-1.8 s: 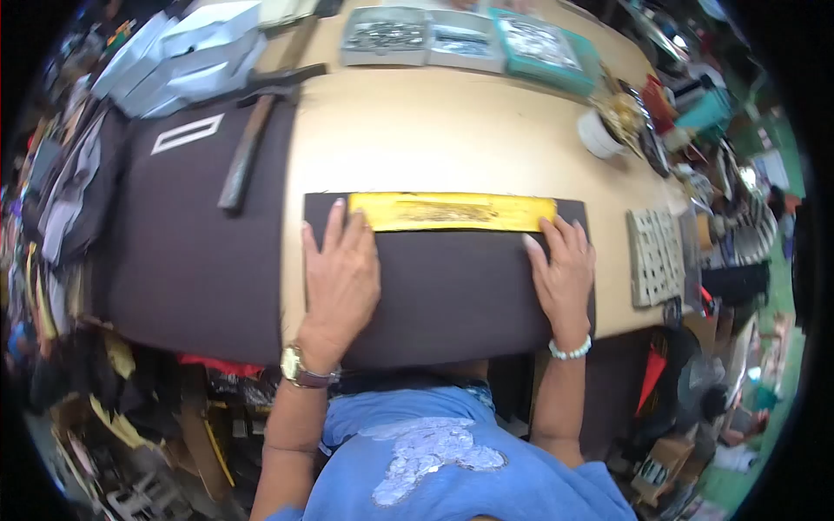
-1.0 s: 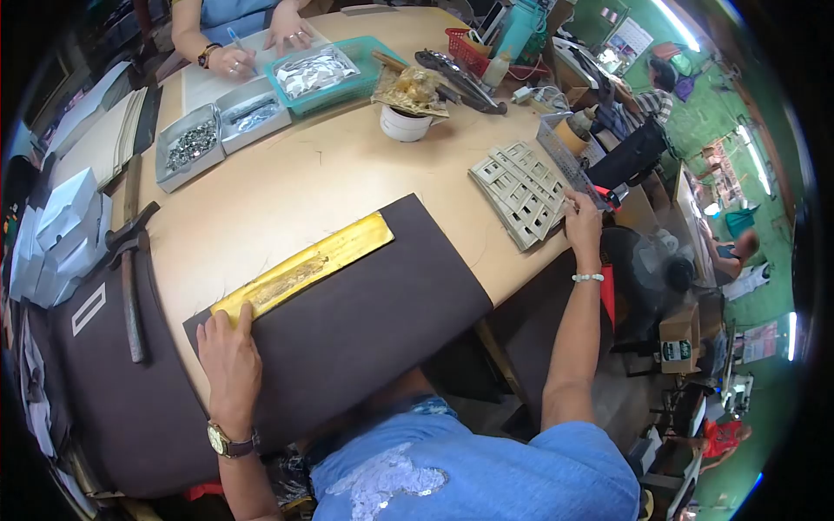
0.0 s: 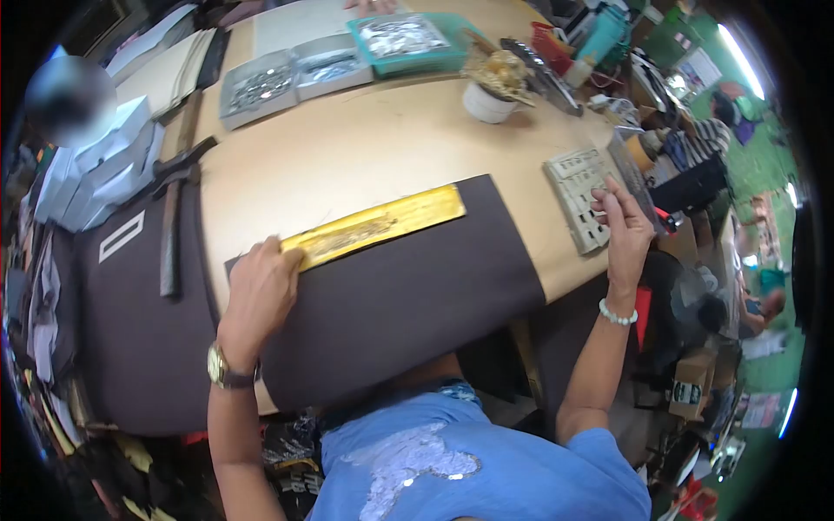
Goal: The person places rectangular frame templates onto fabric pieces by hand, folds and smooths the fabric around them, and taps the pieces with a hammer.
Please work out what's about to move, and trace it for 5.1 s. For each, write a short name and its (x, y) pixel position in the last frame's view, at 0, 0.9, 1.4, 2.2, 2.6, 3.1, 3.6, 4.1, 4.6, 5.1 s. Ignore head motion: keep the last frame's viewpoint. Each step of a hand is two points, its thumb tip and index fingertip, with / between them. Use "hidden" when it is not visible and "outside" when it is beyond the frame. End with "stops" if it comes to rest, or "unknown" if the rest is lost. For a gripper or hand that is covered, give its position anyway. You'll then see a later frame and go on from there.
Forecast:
white rectangular frame: (602, 206) (383, 268) (372, 267) stops
left hand: (291, 265)/(297, 257) (300, 286)/(290, 251) (303, 283)/(290, 250) (302, 284)/(290, 251) (302, 283)/(289, 251) (305, 307)/(316, 288) (298, 315)/(316, 284) (302, 322)/(315, 285) (312, 327)/(313, 289) (294, 347)/(274, 309)
right hand: (610, 192)/(602, 181) (431, 240)/(433, 228) (428, 240)/(430, 230) (430, 238)/(442, 222) (429, 239)/(439, 223) (418, 250)/(415, 234) (380, 281)/(365, 242) (366, 287)/(360, 246) (447, 278)/(441, 241) (410, 252)/(414, 220)

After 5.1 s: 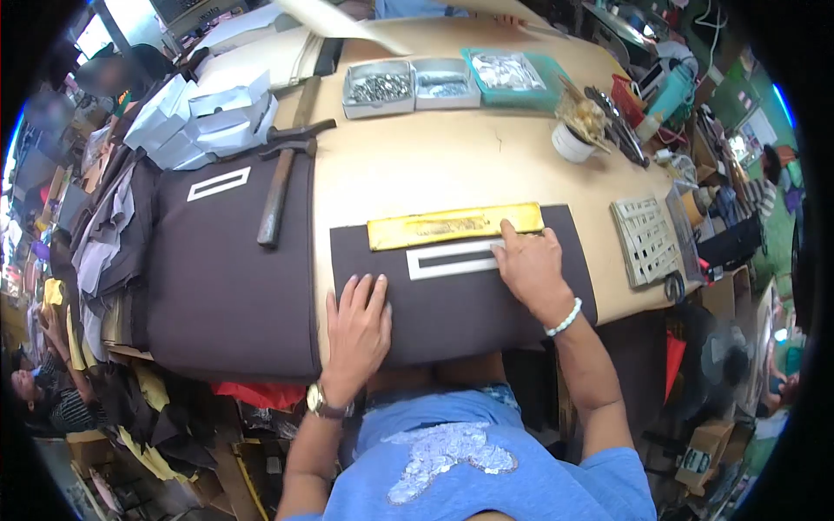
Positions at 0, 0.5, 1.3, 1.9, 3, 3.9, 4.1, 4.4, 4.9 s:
yellow strip template: (455, 224) (457, 202) (477, 148) stops
dark brown fabric piece: (459, 300) (459, 300) (453, 299) (194, 332) (247, 264) (216, 275) (222, 278) (217, 278) (230, 274)
white rectangular frame: (463, 258) (463, 258) (453, 270) (132, 280) (212, 183) (209, 184) (210, 185) (208, 185) (217, 183)
wooden-handled hammer: (279, 186) (279, 186) (279, 186) (279, 186) hidden hidden (288, 156) (310, 175) (245, 183)
left hand: (383, 313)/(374, 275) (378, 312)/(354, 280) (368, 325)/(351, 292) (89, 349)/(67, 321) (193, 190)/(176, 194) (250, 166)/(234, 161) (253, 177)/(238, 166) stops
right hand: (499, 253)/(506, 228) (452, 180)/(455, 155) (557, 261)/(565, 252) (231, 230)/(248, 214) (288, 161)/(293, 151) (297, 156)/(307, 135) (273, 169)/(295, 130) (291, 163)/(311, 126) (214, 176)/(226, 119)

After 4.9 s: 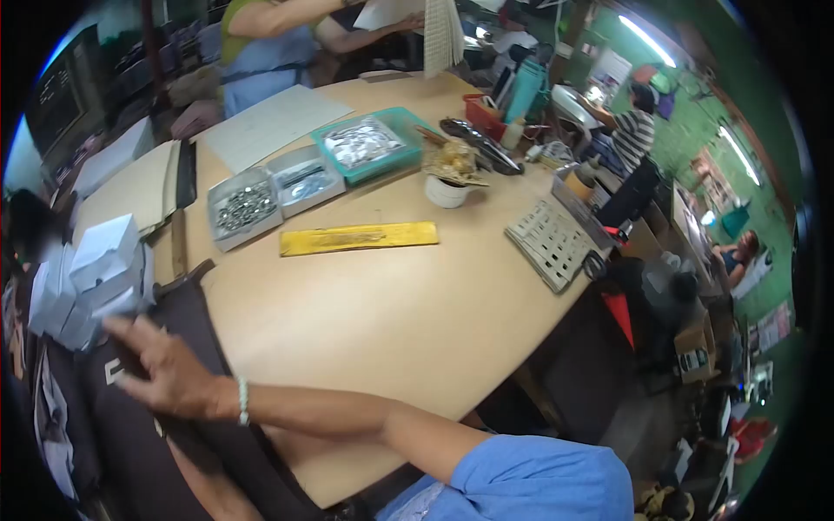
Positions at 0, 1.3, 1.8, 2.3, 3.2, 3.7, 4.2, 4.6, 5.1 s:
yellow strip template: (360, 237) (360, 237) (360, 237) (360, 237) (360, 237) (351, 235) (368, 326) (380, 346) (364, 330)
dark brown fabric piece: (580, 371) (589, 365) (563, 326) (418, 360) (393, 371) (389, 374) (401, 387) stops
wooden-handled hammer: (159, 378) (195, 357) stops
left hand: (161, 337)/(142, 333) (174, 339)/(141, 312) (521, 413)/(499, 363) (325, 415)/(306, 386) (315, 410)/(272, 392) (459, 420)/(418, 383) (457, 430)/(424, 391) (359, 409)/(319, 388) (334, 402)/(306, 382)
right hand: (129, 382)/(111, 315) (563, 349)/(574, 339) (604, 306)/(575, 294) (425, 328)/(429, 286) (472, 362)/(478, 323) (351, 237)/(354, 217) (367, 309)/(364, 300) (451, 311)/(454, 289) (446, 318)/(442, 295)

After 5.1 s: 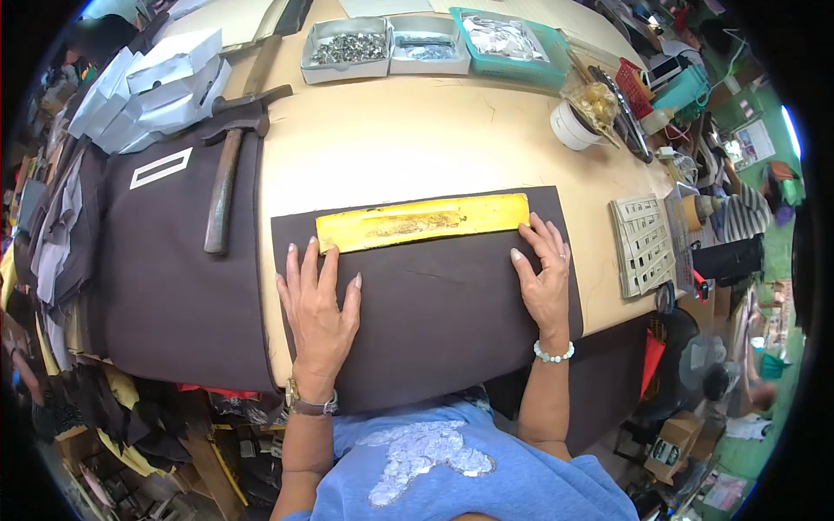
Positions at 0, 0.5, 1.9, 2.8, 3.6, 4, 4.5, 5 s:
white rectangular frame: hidden hidden hidden hidden hidden hidden (651, 274) (648, 252)
left hand: (350, 282)/(332, 247) (351, 283)/(330, 246) (351, 282)/(337, 244) (355, 265)/(342, 238) (353, 258)/(373, 226) (352, 259)/(372, 225) (353, 258)/(372, 225) (359, 246)/(372, 227)
right hand: (516, 254)/(523, 228) (510, 258)/(521, 223) (503, 259)/(523, 222) (502, 233)/(518, 222) (650, 286)/(652, 285) (641, 273)/(652, 280) (642, 278)/(649, 280) (646, 254)/(661, 239)

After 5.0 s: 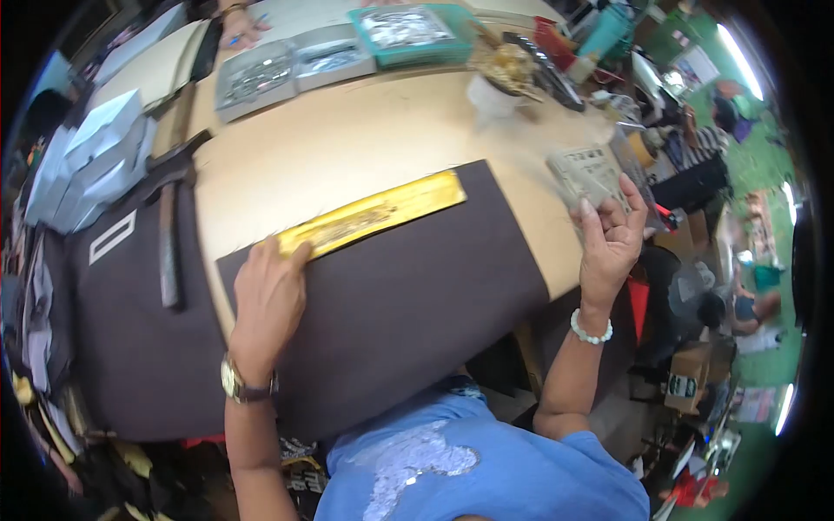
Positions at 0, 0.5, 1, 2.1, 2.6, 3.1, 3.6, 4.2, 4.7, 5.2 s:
white rectangular frame: (593, 198) (381, 266) (374, 257) stops
left hand: (296, 267)/(304, 246) (288, 257)/(299, 241) (302, 278)/(294, 242) (301, 279)/(295, 247) (299, 311)/(313, 280) (291, 313)/(314, 280) (288, 315)/(322, 284) stops
right hand: (589, 200)/(603, 180) (430, 236)/(432, 234) (429, 227)/(432, 228) (430, 233)/(432, 226) (321, 295)/(305, 261) (448, 238)/(443, 200) (431, 280)/(425, 241) (447, 248)/(448, 248) (444, 235)/(449, 233) (488, 222)/(490, 226)

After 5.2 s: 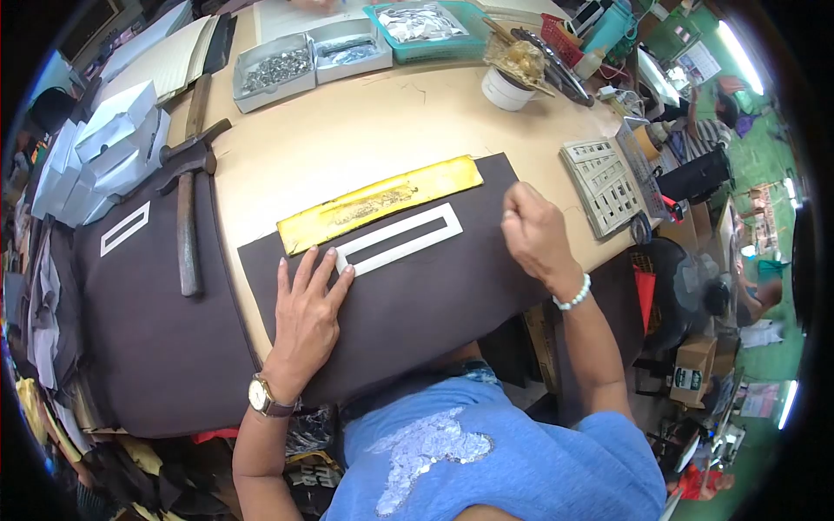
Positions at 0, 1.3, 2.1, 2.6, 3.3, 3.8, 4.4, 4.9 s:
yellow strip template: (379, 202) (384, 198) (373, 134) stops
dark brown fabric piece: (397, 289) (397, 289) (404, 307) (150, 410) (179, 324) (180, 311) (180, 309) (180, 325)
white rectangular frame: (399, 240) (399, 240) (389, 283) (71, 378) (127, 232) (129, 227) stops
left hand: (319, 301)/(348, 268) (312, 307)/(280, 275) (313, 357)/(277, 319) unknown
right hand: (510, 207)/(511, 211) (472, 198)/(469, 166) (529, 237)/(536, 240) (164, 284)/(168, 286) (188, 209)/(189, 190) (188, 206)/(193, 180) (189, 201)/(194, 175) (201, 182)/(205, 147)

